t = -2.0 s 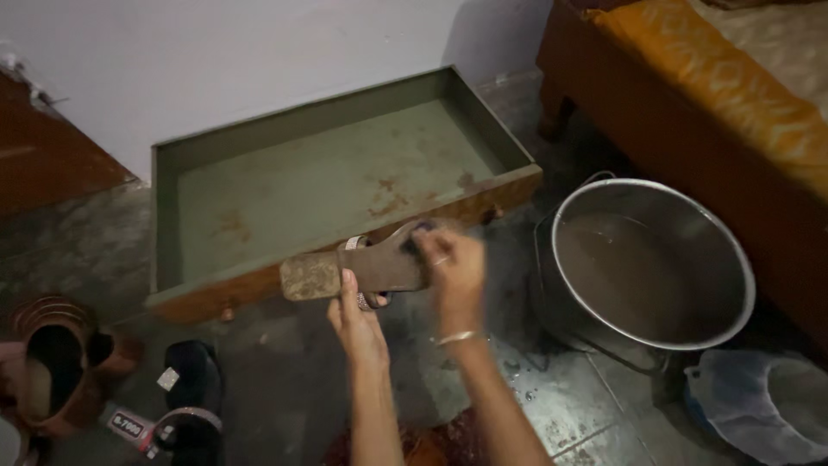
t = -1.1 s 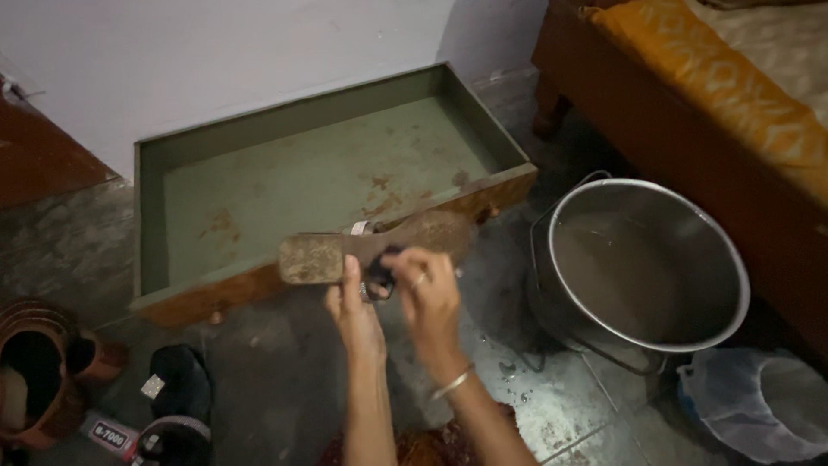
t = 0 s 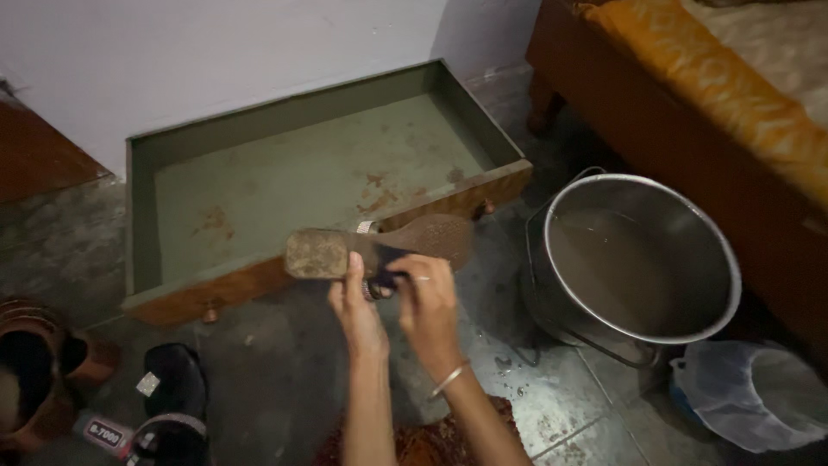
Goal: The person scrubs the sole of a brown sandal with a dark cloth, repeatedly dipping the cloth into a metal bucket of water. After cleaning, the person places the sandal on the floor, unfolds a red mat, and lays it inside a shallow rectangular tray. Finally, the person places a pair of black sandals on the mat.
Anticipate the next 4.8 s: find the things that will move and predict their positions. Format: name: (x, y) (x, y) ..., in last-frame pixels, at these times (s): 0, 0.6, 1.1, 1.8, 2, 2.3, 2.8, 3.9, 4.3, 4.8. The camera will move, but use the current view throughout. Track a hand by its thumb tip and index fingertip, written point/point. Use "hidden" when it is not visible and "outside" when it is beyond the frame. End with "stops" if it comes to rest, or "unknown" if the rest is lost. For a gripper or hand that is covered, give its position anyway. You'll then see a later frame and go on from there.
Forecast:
brown heeled sandal: (379, 250) (382, 253) (390, 268) (389, 268) (397, 268) (398, 260) (392, 260) (381, 281) (386, 278) (375, 271)
small dark cloth: (389, 265) (387, 266) (443, 267) (425, 271) (430, 265) (379, 253) (406, 248) (398, 257) (424, 266) (457, 238)
left hand: (352, 257)/(367, 262) (359, 260)/(369, 263) (362, 265)/(374, 271) (364, 269)/(380, 267) (371, 270)/(387, 269) (367, 269)/(390, 270) (365, 270)/(385, 272) (357, 279)/(374, 283) (358, 276)/(374, 280) (338, 269)/(359, 273)
right hand: (403, 279)/(400, 268) (398, 273)/(395, 263) (458, 260)/(452, 245) (444, 263)/(451, 247) (419, 267)/(435, 251) (384, 276)/(381, 257) (414, 256)/(412, 238) (412, 265)/(409, 251) (421, 284)/(423, 270) (465, 233)/(465, 219)

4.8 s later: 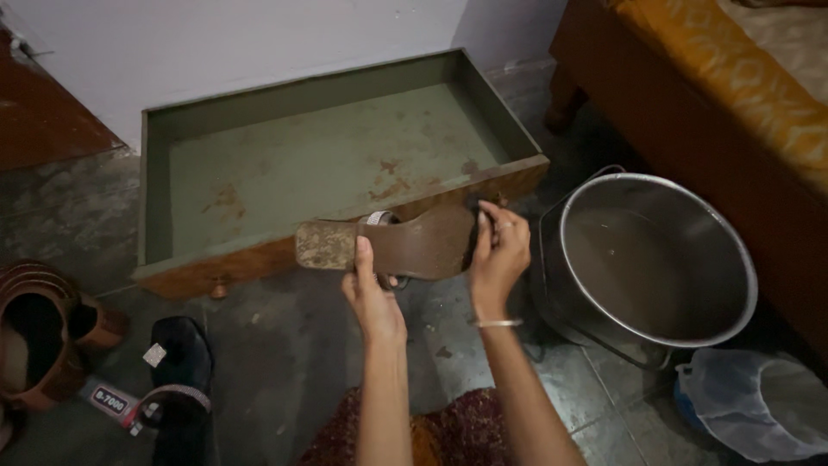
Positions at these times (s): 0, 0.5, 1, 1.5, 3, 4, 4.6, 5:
brown heeled sandal: (393, 246) (389, 235) (390, 230) (385, 234) (392, 249) (410, 234) (424, 236) (413, 234)
small dark cloth: (476, 217) (399, 232) (394, 239) (466, 192) (488, 242) (388, 221) (406, 231) (395, 234)
left hand: (358, 241)/(377, 247) (353, 240)/(367, 237) (350, 237)/(368, 240) (337, 243)/(353, 235) (346, 244)/(363, 245) (377, 247)/(388, 254) (365, 253)/(386, 238) (390, 246)/(401, 245)
right hand: (485, 213)/(486, 200) (408, 256)/(403, 235) (405, 264)/(398, 245) (474, 201)/(476, 186) (509, 231)/(500, 220) (389, 254)/(389, 231) (414, 248)/(406, 220) (416, 260)/(407, 230)

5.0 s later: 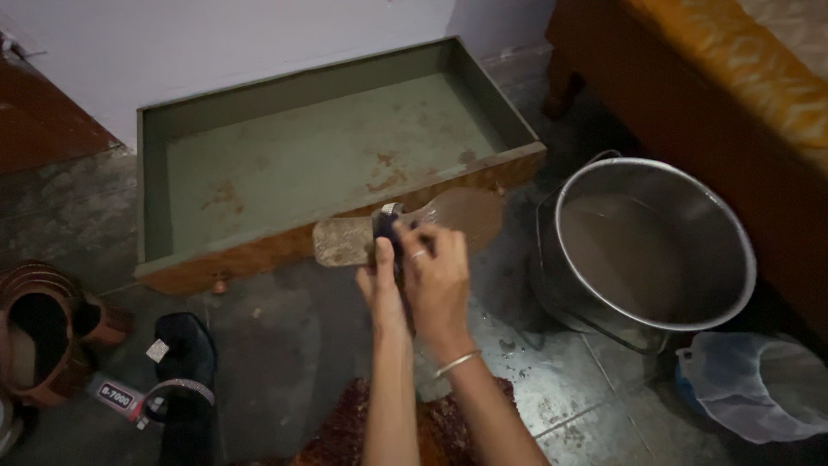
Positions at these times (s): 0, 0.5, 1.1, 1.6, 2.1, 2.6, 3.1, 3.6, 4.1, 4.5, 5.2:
brown heeled sandal: (409, 229) (402, 244) (398, 249) (412, 231) (396, 247) (420, 243) (410, 240) (430, 286) (434, 285) (438, 284) (446, 278)
small dark cloth: (389, 229) (419, 223) (472, 216) (405, 219) (467, 225) (414, 233) (441, 284) (450, 268) (446, 275) (448, 279) (453, 286)
left hand: (386, 241)/(397, 240) (387, 239)/(385, 233) (373, 249)/(381, 244) (385, 240)/(392, 232) (364, 246)/(373, 240) (407, 249)/(413, 239) (406, 248)/(392, 229) (412, 262)/(413, 251) (421, 263)/(420, 240) (430, 265)/(429, 239) (435, 265)/(429, 252)
right hand: (411, 255)/(401, 225) (428, 235)/(433, 211) (485, 212)/(488, 201) (417, 237)/(417, 211) (479, 232)/(482, 222) (413, 246)/(412, 230) (427, 264)/(421, 255) (460, 248)/(455, 242) (426, 247)/(439, 221) (440, 241)/(452, 229) (447, 238)/(458, 232)

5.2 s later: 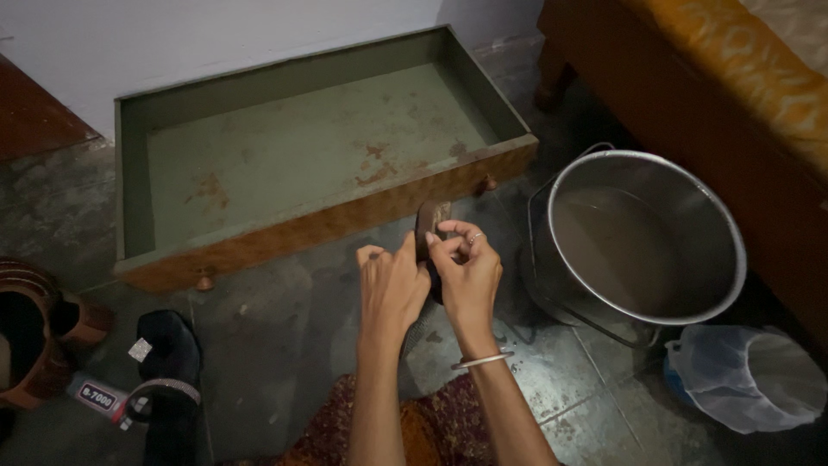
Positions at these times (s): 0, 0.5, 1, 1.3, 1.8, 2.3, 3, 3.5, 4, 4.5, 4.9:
brown heeled sandal: (432, 274) (434, 264) (434, 261) (433, 266) (458, 279) (459, 283) (450, 275) (435, 285) (440, 283) (437, 277) (430, 277)
small dark cloth: (439, 282) (439, 273) (439, 268) (504, 258) (582, 265) (463, 228) (464, 207) (447, 228) (461, 225) (460, 239) (493, 238)
left hand: (420, 261)/(414, 249) (420, 257)/(414, 243) (417, 250)/(410, 241) (423, 250)/(416, 223) (449, 252)/(450, 221) (449, 255)/(443, 230) (445, 249)/(442, 222) (428, 258)/(426, 231) (430, 257)/(429, 240) (424, 254)/(418, 225) (419, 255)/(415, 232)
right hand: (432, 234)/(443, 228) (439, 227)/(444, 228) (439, 221)/(440, 226) (510, 217)/(507, 215) (594, 233)/(611, 222) (464, 218)/(473, 201) (472, 206)/(472, 190) (452, 227)/(454, 211) (456, 230)/(461, 218) (475, 245)/(478, 219) (525, 219)/(480, 215)

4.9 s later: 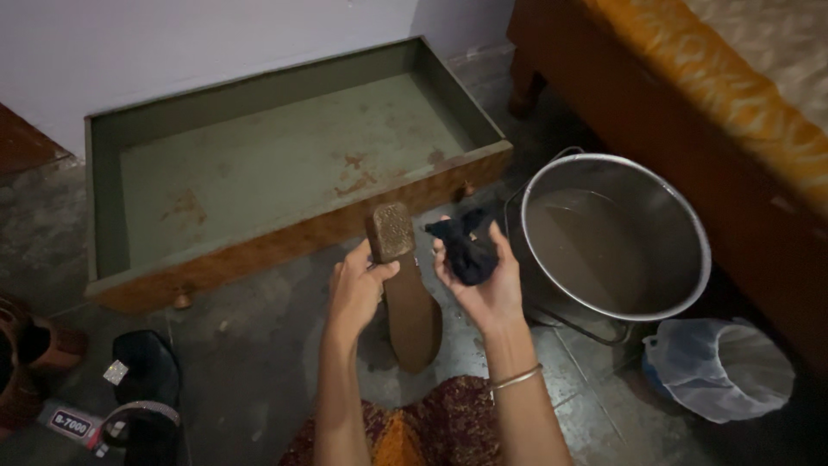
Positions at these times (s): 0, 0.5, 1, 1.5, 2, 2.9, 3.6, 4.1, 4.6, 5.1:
brown heeled sandal: (406, 286) (402, 288) (405, 295) (403, 292) (408, 293) (417, 283) (434, 296) (424, 291) (402, 291) (413, 281)
small dark cloth: (466, 246) (458, 247) (407, 230) (401, 213) (396, 213) (417, 216) (429, 207) (433, 221) (410, 258) (493, 226)
left hand: (394, 265)/(390, 243) (390, 265)/(386, 238) (390, 268)/(389, 250) (391, 266)/(391, 240) (398, 264)/(392, 239) (404, 255)/(401, 226) (422, 277)/(420, 249) (412, 264)/(411, 238) (384, 268)/(386, 240) (394, 258)/(397, 227)
right hand: (495, 227)/(453, 224) (460, 249)/(469, 236) (410, 233)/(424, 220) (393, 228)/(407, 206) (408, 219)/(402, 202) (427, 221)/(421, 205) (437, 204)/(434, 187) (444, 223)/(447, 207) (421, 259)/(421, 240) (504, 216)/(500, 205)

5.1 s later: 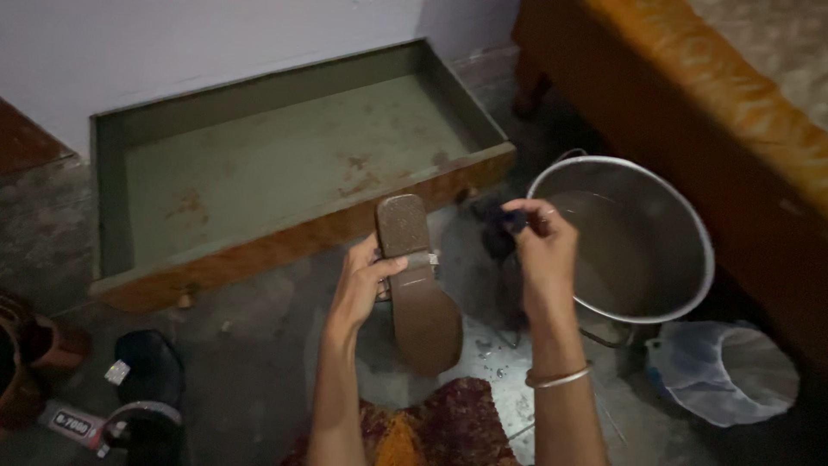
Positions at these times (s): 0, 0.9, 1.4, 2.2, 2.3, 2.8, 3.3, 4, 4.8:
brown heeled sandal: (418, 285) (464, 277) (464, 277) (459, 280) (460, 279) (459, 282) (460, 284) (456, 284) (452, 276)
small dark cloth: (499, 230) (548, 263) (550, 266) (547, 257) (553, 251) (595, 210) (555, 224) (597, 223) (603, 238)
left hand: (399, 262)/(403, 230) (456, 251)/(457, 223) (454, 250)/(454, 223) (450, 252)/(449, 224) (452, 250)/(453, 223) (449, 253)/(449, 230) (452, 254)/(452, 226) (446, 253)/(446, 227) (430, 244)/(436, 225)
right hand: (510, 220)/(507, 209) (560, 260)/(560, 265) (557, 249)/(557, 245) (542, 253)/(545, 260) (539, 251)/(544, 254) (642, 200)/(644, 213) (568, 204)/(570, 206) (614, 224)/(606, 204) (622, 218)/(607, 221)

